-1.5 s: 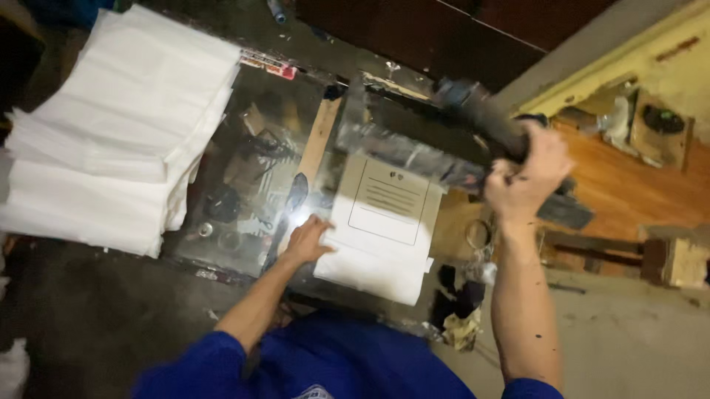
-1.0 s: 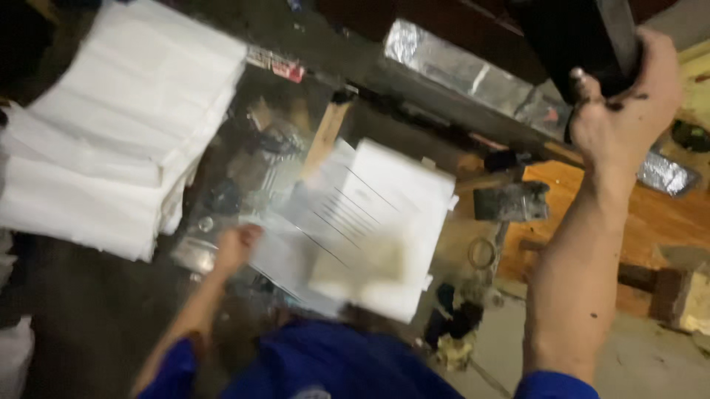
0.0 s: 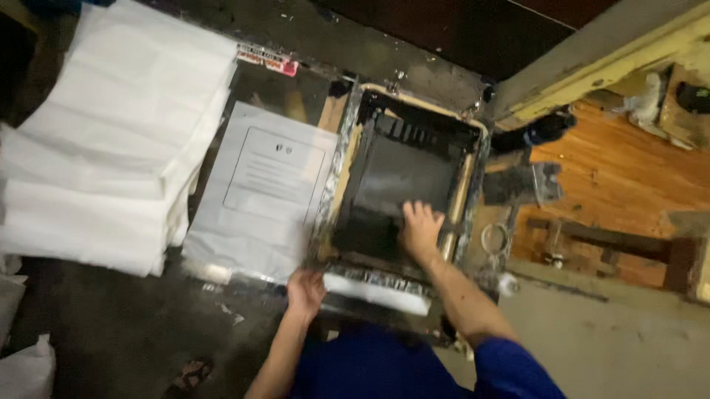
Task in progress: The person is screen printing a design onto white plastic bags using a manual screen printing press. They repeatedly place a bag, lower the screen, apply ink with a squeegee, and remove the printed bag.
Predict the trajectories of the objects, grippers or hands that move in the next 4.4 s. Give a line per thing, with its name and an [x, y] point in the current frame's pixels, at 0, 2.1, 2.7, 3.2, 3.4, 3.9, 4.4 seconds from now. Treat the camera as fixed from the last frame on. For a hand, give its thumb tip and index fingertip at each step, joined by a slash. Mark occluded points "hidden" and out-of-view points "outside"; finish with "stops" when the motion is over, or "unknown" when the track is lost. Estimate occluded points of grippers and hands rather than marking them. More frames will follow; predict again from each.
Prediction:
hinged screen printing frame: [402, 191] [441, 201] [402, 186] [395, 193] [401, 185] [465, 173] [540, 69]
black ink-covered squeegee: [402, 222] [462, 214] [401, 224] [417, 163] [399, 237] [521, 150] [611, 1]
white plastic bag: hidden [381, 291] [381, 291] [381, 291] [381, 291] [387, 236] [365, 212]
left hand: [307, 269]/[310, 275] [291, 252]/[286, 237] [308, 261]/[307, 265] [313, 269]/[307, 273] [315, 268]/[307, 274] [345, 255]/[343, 232] [288, 234]/[286, 225]
right hand: [405, 227]/[407, 204] [471, 238]/[487, 208] [398, 225]/[401, 210] [413, 179]/[422, 152] [397, 241]/[401, 216] [523, 200]/[551, 156] [603, 34]/outside

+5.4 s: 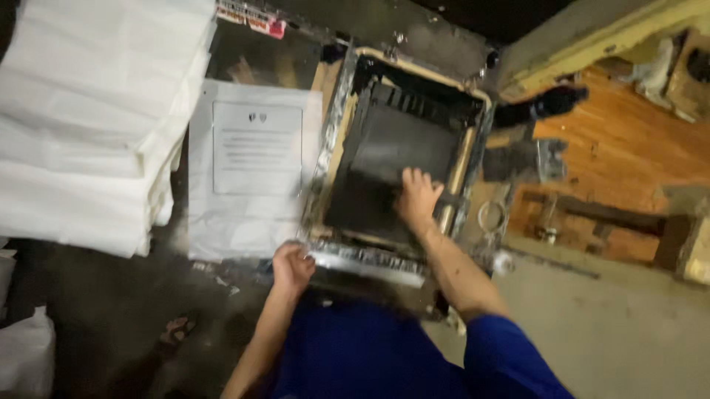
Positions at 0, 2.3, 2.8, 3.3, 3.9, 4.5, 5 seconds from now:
hinged screen printing frame: [399, 161] hidden [489, 124] [441, 172] [391, 152] [396, 160] [477, 151]
black ink-covered squeegee: [405, 191] hidden [578, 103] [487, 171] [399, 180] [390, 215] [543, 116]
white plastic bag: hidden [390, 209] [395, 200] [370, 273] [370, 273] [370, 273] [392, 210]
left hand: [298, 246]/[297, 252] [371, 232]/[371, 200] [383, 245]/[388, 191] [358, 230]/[345, 207] [312, 241]/[293, 236] [292, 235]/[295, 239] [340, 233]/[332, 231]

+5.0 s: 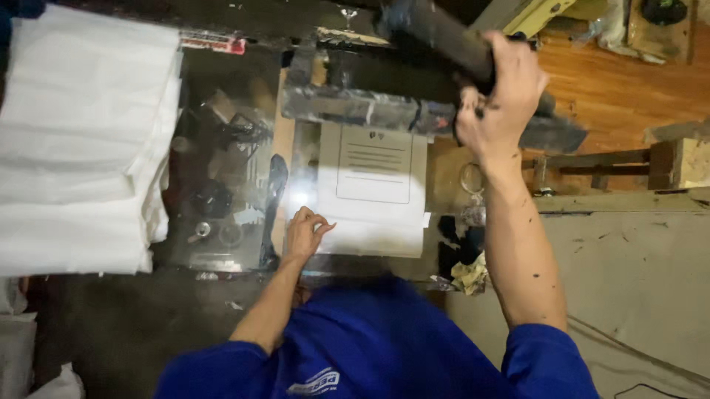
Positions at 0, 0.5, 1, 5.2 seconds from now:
hinged screen printing frame: [416, 100] [442, 21] hidden hidden
white plastic bag: [372, 186] [380, 162] [240, 174] hidden
left hand: [333, 224]/[325, 224] [338, 214]/[334, 212] [216, 232]/[202, 225] [34, 140]/outside
right hand: [472, 86]/[484, 36] [530, 7]/[546, 9] unknown

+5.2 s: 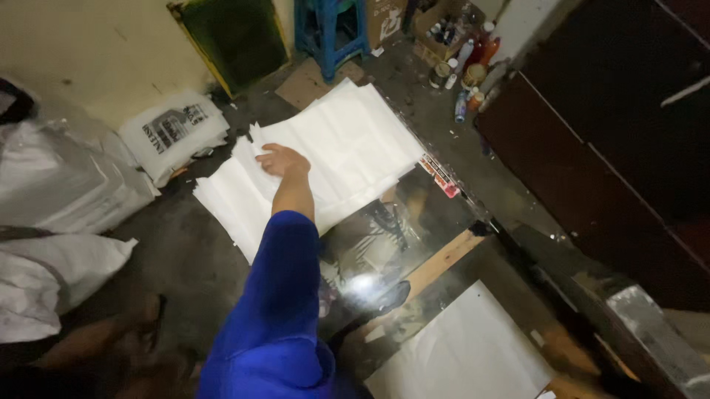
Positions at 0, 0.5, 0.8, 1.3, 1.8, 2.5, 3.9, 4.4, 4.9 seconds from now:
hinged screen printing frame: hidden hidden hidden [658, 359] [657, 365] outside hidden hidden hidden
bundle of white plastic bags: [322, 155] [333, 153] [341, 152] [350, 139] [233, 246] outside [467, 370] [473, 376] [465, 387]
left hand: [291, 163]/[262, 148] [290, 153]/[279, 156] [303, 166]/[298, 145] [328, 110]/[325, 119] [230, 178]/[206, 153] outside outside [400, 378]/[373, 355] [457, 326]/[429, 302]

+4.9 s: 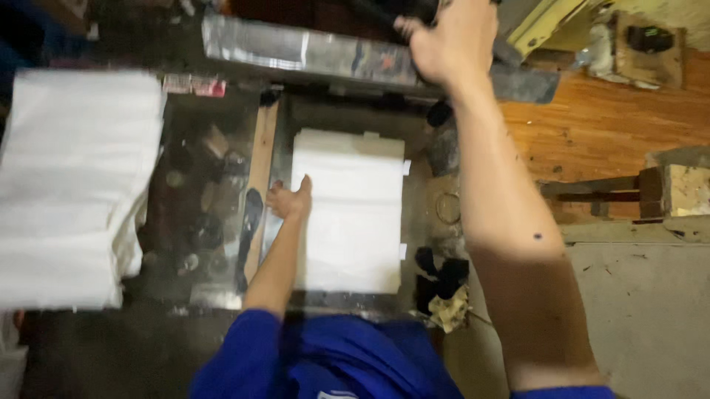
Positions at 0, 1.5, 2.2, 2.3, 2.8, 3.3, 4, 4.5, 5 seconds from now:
hinged screen printing frame: hidden [339, 181] [344, 176] [342, 176] [344, 176] [340, 178] [366, 54] [341, 157] [345, 171]
black ink-covered squeegee: hidden [362, 161] [348, 232] [354, 225] [360, 122] [355, 239] outside [372, 110] [354, 235]
white plastic bag: hidden [341, 282] [341, 282] [341, 282] [341, 282] [341, 282] [337, 196] [127, 224] [127, 224]
left hand: [305, 178]/[276, 182] [291, 271]/[279, 252] [293, 273]/[278, 258] [292, 271]/[272, 265] [296, 270]/[278, 264] [291, 266]/[280, 259] [306, 231]/[297, 229] [191, 243]/[172, 226] [248, 246]/[271, 249]

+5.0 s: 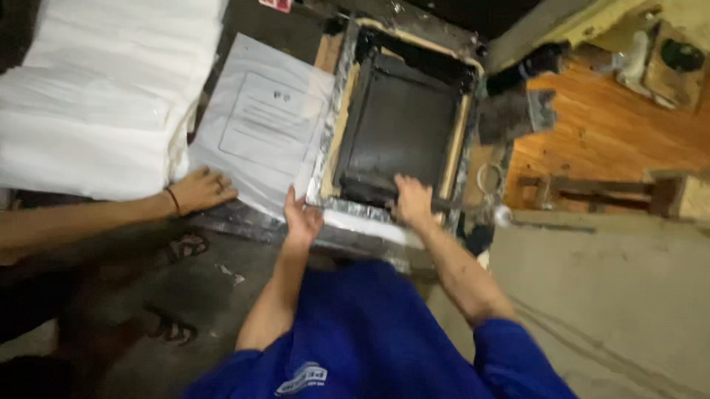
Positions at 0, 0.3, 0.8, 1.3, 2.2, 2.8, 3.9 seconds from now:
hinged screen printing frame: [399, 127] [389, 133] [406, 121] [475, 75] [435, 104] [391, 139] [390, 125]
black ink-covered squeegee: [397, 193] [410, 95] [401, 177] [538, 39] [462, 133] [438, 60] [411, 101]
white plastic bag: [372, 229] [372, 229] [372, 229] [390, 176] [250, 160] hidden hidden
left hand: [290, 186]/[309, 193] [289, 187]/[304, 196] [296, 182]/[305, 186] [348, 199]/[341, 182] [310, 200]/[299, 182] [330, 218]/[312, 200] [330, 211]/[307, 201]
right hand: [393, 208]/[396, 178] [409, 109]/[415, 84] [404, 188]/[404, 161] [539, 76]/[556, 40] [480, 155]/[484, 132] [431, 70]/[440, 48] [409, 115]/[412, 86]

